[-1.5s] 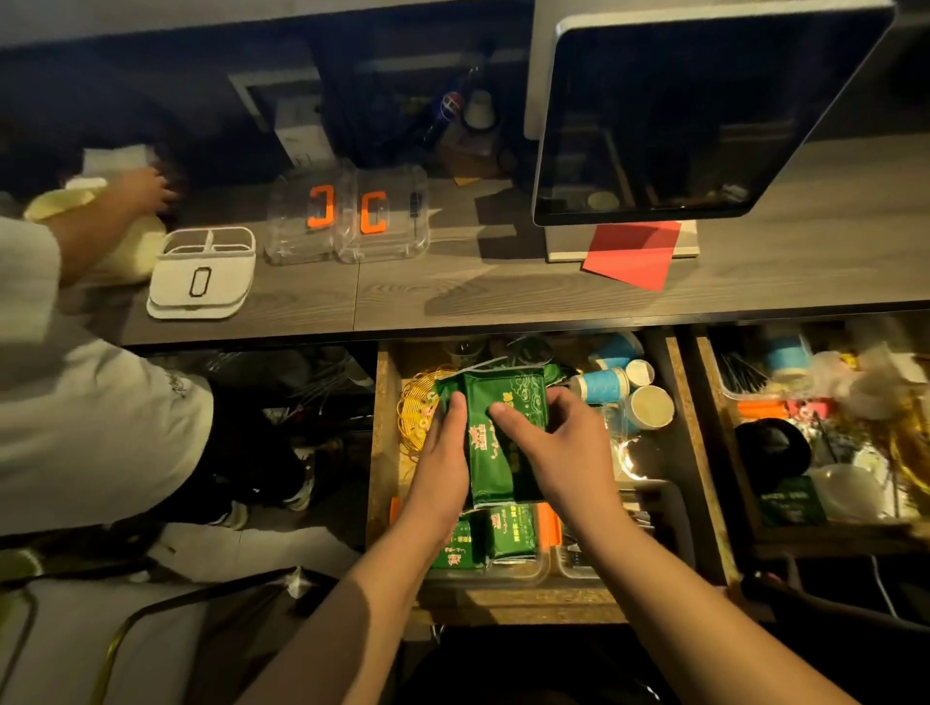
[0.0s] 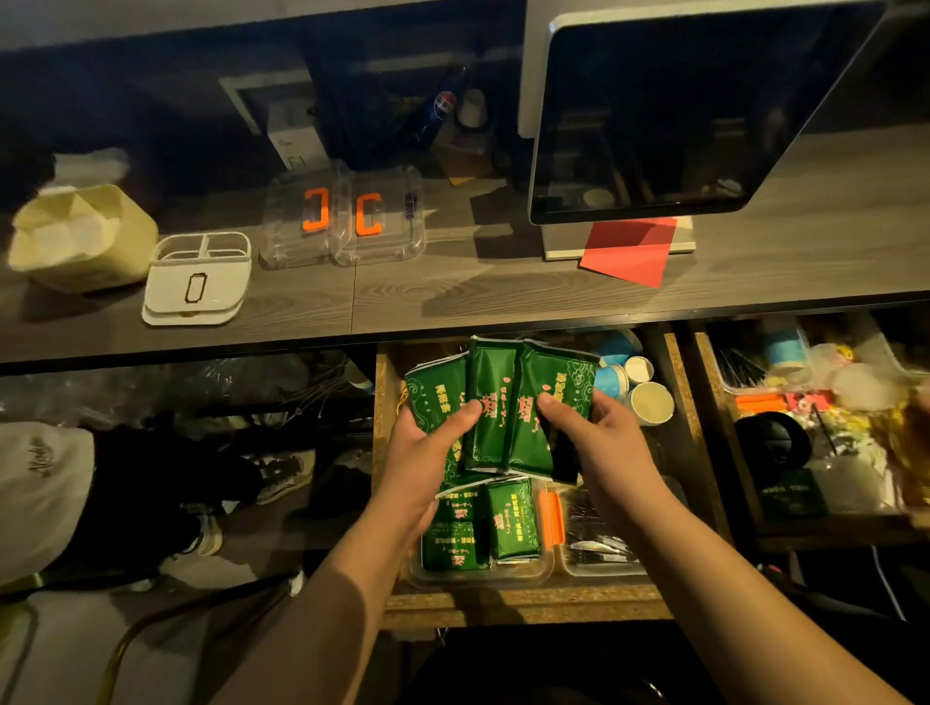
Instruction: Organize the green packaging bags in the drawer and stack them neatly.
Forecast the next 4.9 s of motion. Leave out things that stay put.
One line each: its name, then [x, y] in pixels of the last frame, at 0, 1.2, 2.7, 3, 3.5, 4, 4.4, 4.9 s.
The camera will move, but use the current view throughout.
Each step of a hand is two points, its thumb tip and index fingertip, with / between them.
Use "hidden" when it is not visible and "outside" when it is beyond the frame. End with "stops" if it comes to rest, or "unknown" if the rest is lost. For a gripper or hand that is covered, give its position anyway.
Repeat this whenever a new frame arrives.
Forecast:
stack of green packets: [501, 411] [501, 445] [490, 432] [479, 442] [447, 438] [437, 448] [439, 434] [426, 472]
green packet: hidden hidden hidden hidden [520, 445] [517, 420] [522, 379] [500, 455]
left hand: [487, 406]/[460, 385] [449, 402]/[445, 386] [487, 406]/[493, 404] [479, 421]/[501, 420] [448, 400]/[441, 410] [435, 419]/[434, 428] [434, 399]/[417, 404] [468, 398]/[457, 400]
right hand: [541, 401]/[539, 397] [556, 442]/[531, 399] [501, 400]/[501, 355] [489, 406]/[480, 379] [544, 431]/[544, 422] [526, 424]/[526, 411] [544, 405]/[549, 383] [521, 437]/[501, 376]

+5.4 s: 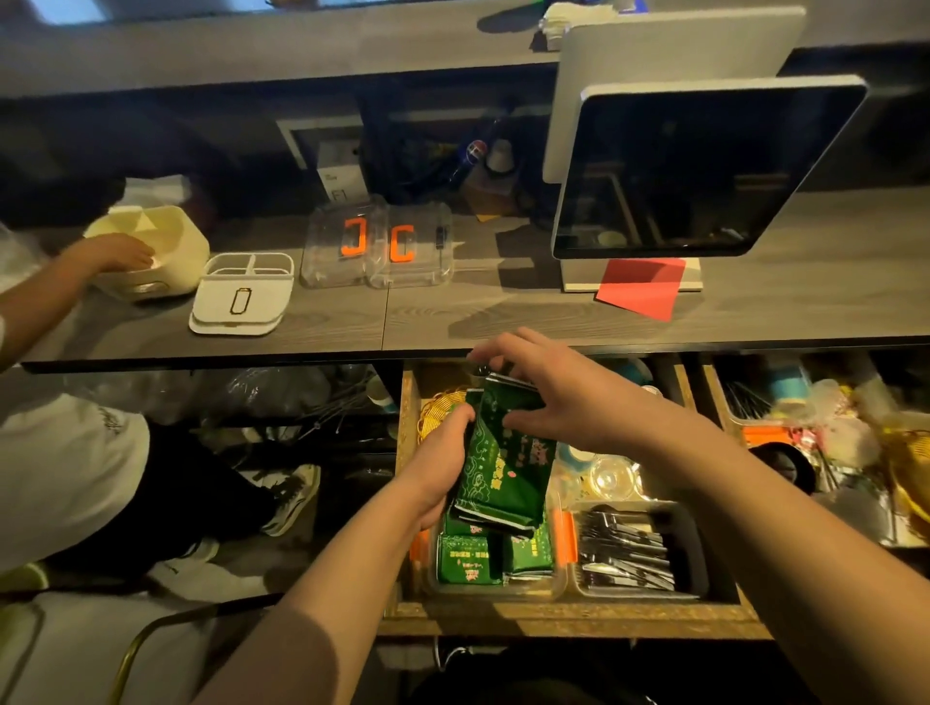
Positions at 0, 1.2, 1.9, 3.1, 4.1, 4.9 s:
stack of green packets: [487, 465] [478, 484] [457, 528] [472, 558] stops
green packet: [509, 454] [478, 481] [457, 528] [472, 560] stops
left hand: [474, 407]/[506, 433] [463, 471]/[456, 453] [462, 531]/[448, 496] [467, 554]/[468, 533] [485, 428]/[486, 420] [492, 383]/[485, 398]
right hand: [502, 419]/[467, 351] [472, 490]/[485, 476] [480, 514]/[500, 462] [479, 573]/[490, 536] [528, 434]/[534, 432] [546, 391]/[562, 391]

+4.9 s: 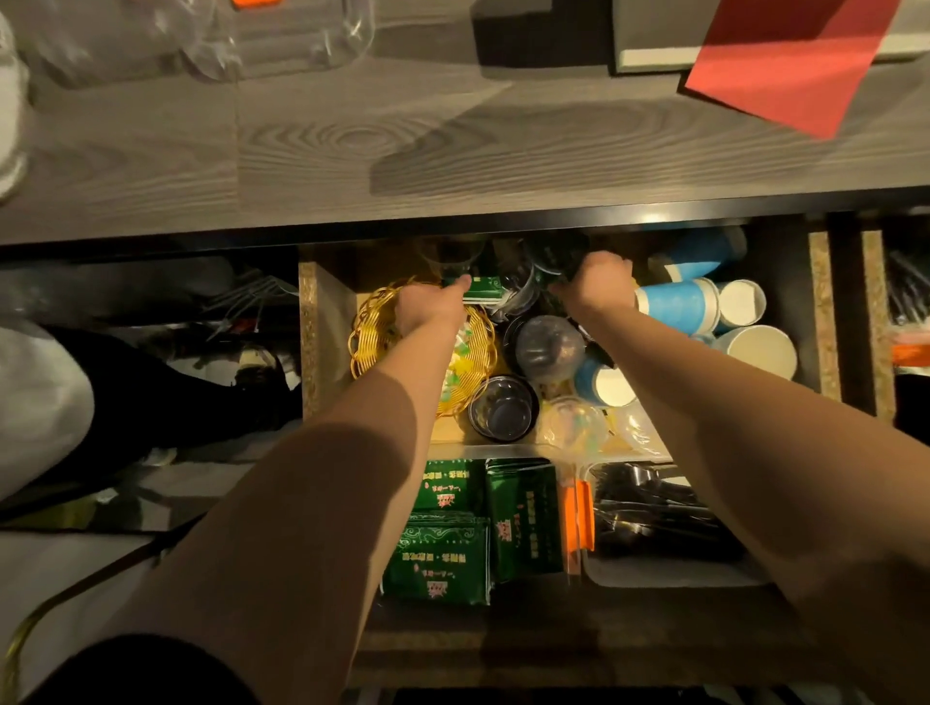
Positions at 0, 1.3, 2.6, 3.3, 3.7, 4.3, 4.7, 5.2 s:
green packet: [481, 289] [364, 518] [417, 582] [431, 514] [447, 506] [454, 499] [454, 503] hidden
green packet: [567, 279] [624, 588] [416, 614] [424, 530] [441, 522] [448, 518] [424, 513] [424, 513]
left hand: [465, 270]/[453, 296] [334, 479]/[358, 471] [373, 568]/[360, 518] [376, 499]/[373, 468] [407, 505]/[419, 491] [448, 510]/[438, 496] [430, 492]/[440, 484] [581, 434]/[588, 416]
right hand: [556, 279]/[583, 276] [701, 511]/[684, 540] [486, 590]/[485, 585] [468, 494]/[477, 519] [470, 506]/[481, 515] [497, 525]/[508, 487] [500, 515]/[516, 483] [653, 420]/[670, 388]

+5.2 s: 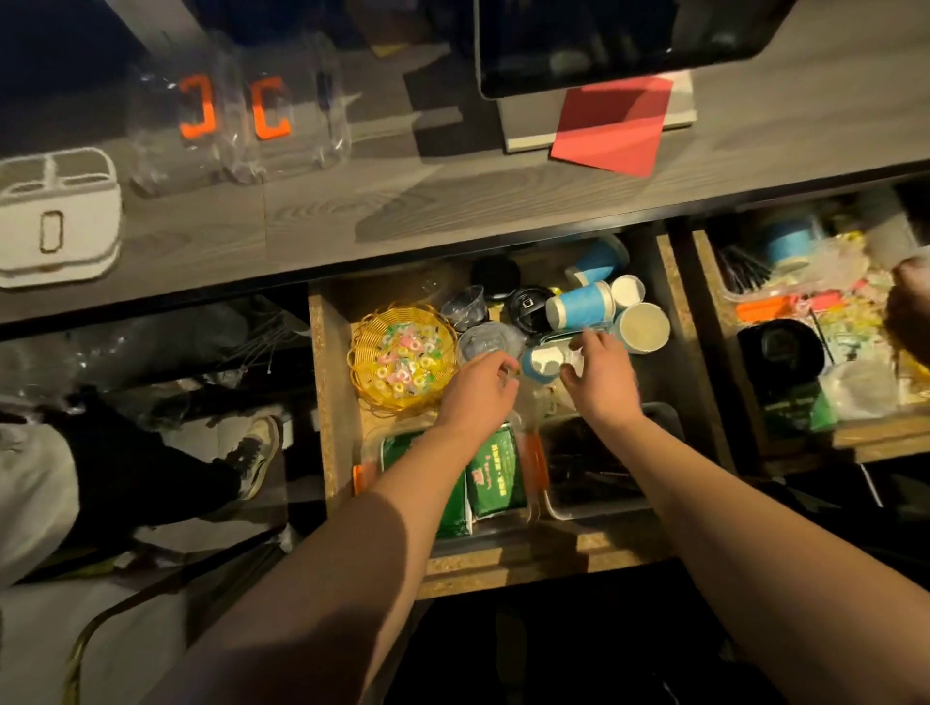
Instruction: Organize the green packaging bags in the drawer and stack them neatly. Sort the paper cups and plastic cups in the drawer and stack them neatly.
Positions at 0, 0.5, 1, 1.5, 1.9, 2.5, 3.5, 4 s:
green packet: [559, 337] [556, 335] [542, 318] [428, 417] [396, 472] [418, 461] [426, 477] [434, 431]
left hand: [515, 379]/[519, 367] [546, 346]/[545, 323] [520, 322]/[518, 313] [418, 387]/[409, 367] [375, 455]/[380, 441] [401, 462]/[410, 449] [438, 434]/[442, 420] [521, 386]/[512, 357]
right hand: [566, 367]/[575, 345] [574, 330]/[566, 318] [559, 320]/[567, 307] [430, 396]/[442, 405] [435, 441]/[442, 441] [455, 447]/[449, 456] [485, 445]/[485, 428] [604, 357]/[622, 331]

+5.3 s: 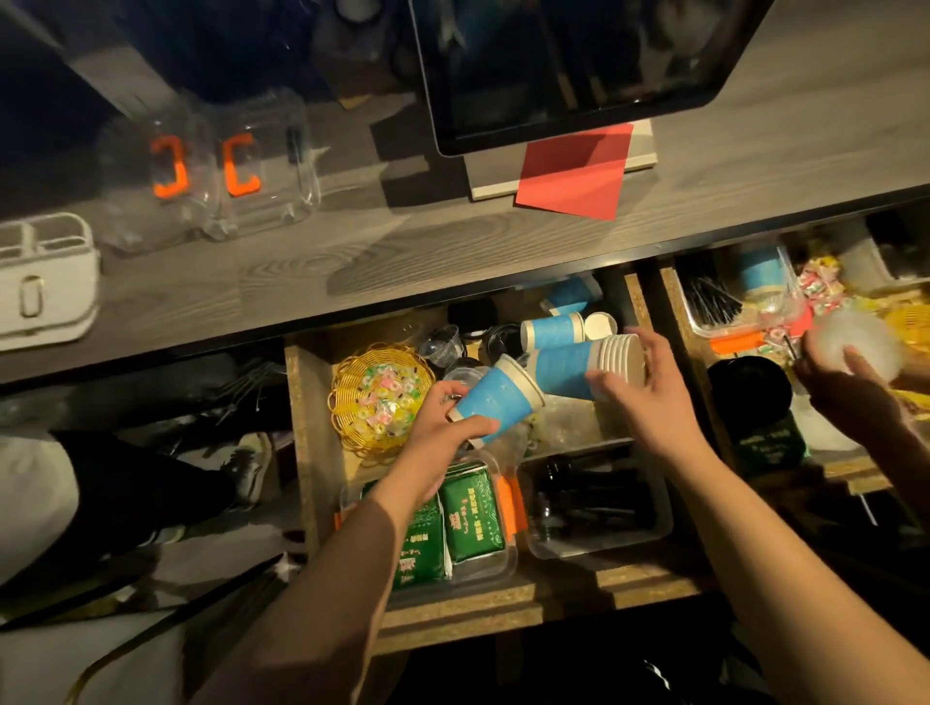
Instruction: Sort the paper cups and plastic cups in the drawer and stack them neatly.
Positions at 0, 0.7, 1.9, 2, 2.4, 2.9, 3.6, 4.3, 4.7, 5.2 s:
blue paper cup: [497, 400] [479, 421] [472, 414] [471, 413] [460, 426] [436, 428] [446, 435] [468, 407] [463, 416] [449, 446]
stack of blue paper cups: [584, 368] [532, 379] [466, 378] [465, 376] [467, 384] [459, 412] [462, 411] [482, 383] [473, 386] [451, 388]
blue paper cup: [552, 333] [552, 333] [546, 341] [547, 339] [562, 326] [515, 399] [478, 395] hidden hidden hidden
blue paper cup: [599, 326] [599, 326] [599, 326] [599, 326] [599, 326] [599, 326] [599, 326] [586, 355] [582, 335] [528, 409]
left hand: [502, 428]/[477, 393] [490, 455]/[482, 393] [497, 382]/[460, 358] [495, 379]/[458, 356] [492, 409]/[454, 357] [482, 465]/[463, 382] [491, 460]/[464, 374] [511, 412]/[472, 363] [503, 412]/[465, 368] [483, 421]/[439, 375]
right hand: [588, 372]/[624, 328] [531, 380]/[524, 335] [560, 365]/[554, 312] [561, 366]/[557, 313] [552, 363]/[583, 306] [520, 417]/[519, 350] [467, 381]/[453, 344] [591, 356]/[578, 330] [591, 363]/[603, 327] [526, 449]/[517, 387]

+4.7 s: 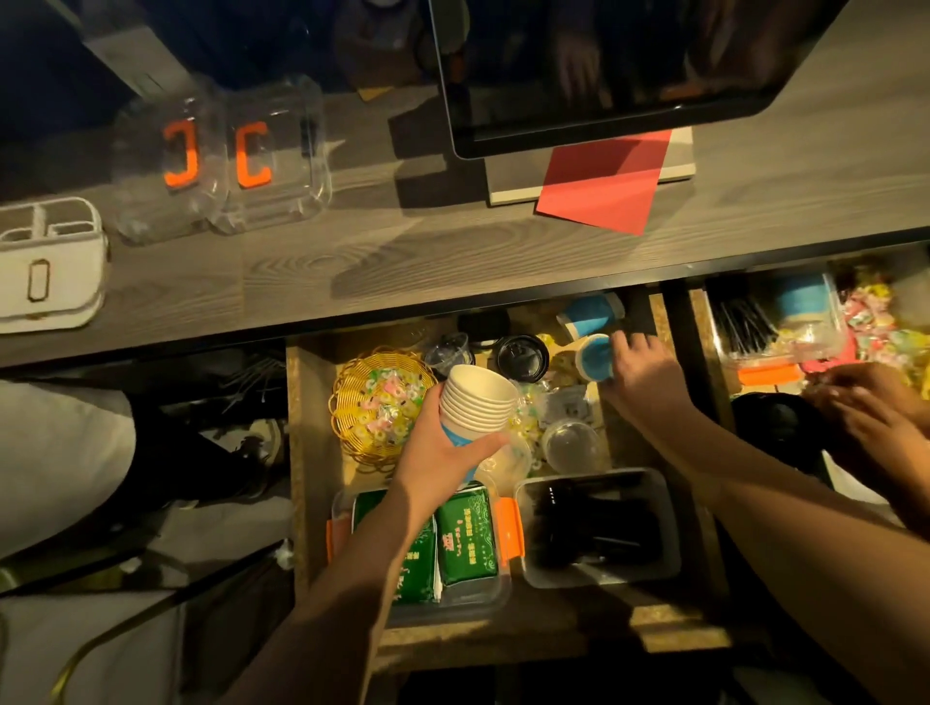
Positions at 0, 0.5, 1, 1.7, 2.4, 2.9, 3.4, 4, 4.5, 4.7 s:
blue paper cup: [462, 440] [442, 477] [395, 514] [392, 515] [435, 466] [462, 429] [447, 422] [434, 476] [386, 512] [392, 519]
stack of blue paper cups: [477, 407] [448, 417] [414, 454] [416, 488] [459, 435] [477, 398] [463, 393] [463, 441] [403, 484] [410, 487]
blue paper cup: [599, 358] [521, 468] [491, 492] [417, 546] hidden hidden hidden hidden hidden hidden
blue paper cup: [590, 314] [590, 314] [590, 314] [590, 314] [590, 314] [593, 311] [582, 329] [555, 392] [439, 467] [428, 475]
left hand: [505, 441]/[469, 389] [481, 455]/[438, 399] [444, 506]/[401, 423] [437, 552]/[424, 446] [482, 483]/[449, 407] [498, 431]/[462, 377] [486, 422]/[447, 371] [480, 499]/[451, 405] [431, 538]/[407, 423] [433, 538]/[413, 417]
right hand: [606, 388]/[622, 351] [522, 497]/[520, 419] [499, 450]/[527, 388] [430, 520]/[470, 425] [553, 361]/[570, 369] [579, 311]/[604, 338] [575, 313]/[595, 330] [534, 409]/[572, 372] [423, 495]/[455, 435] [420, 494]/[436, 416]

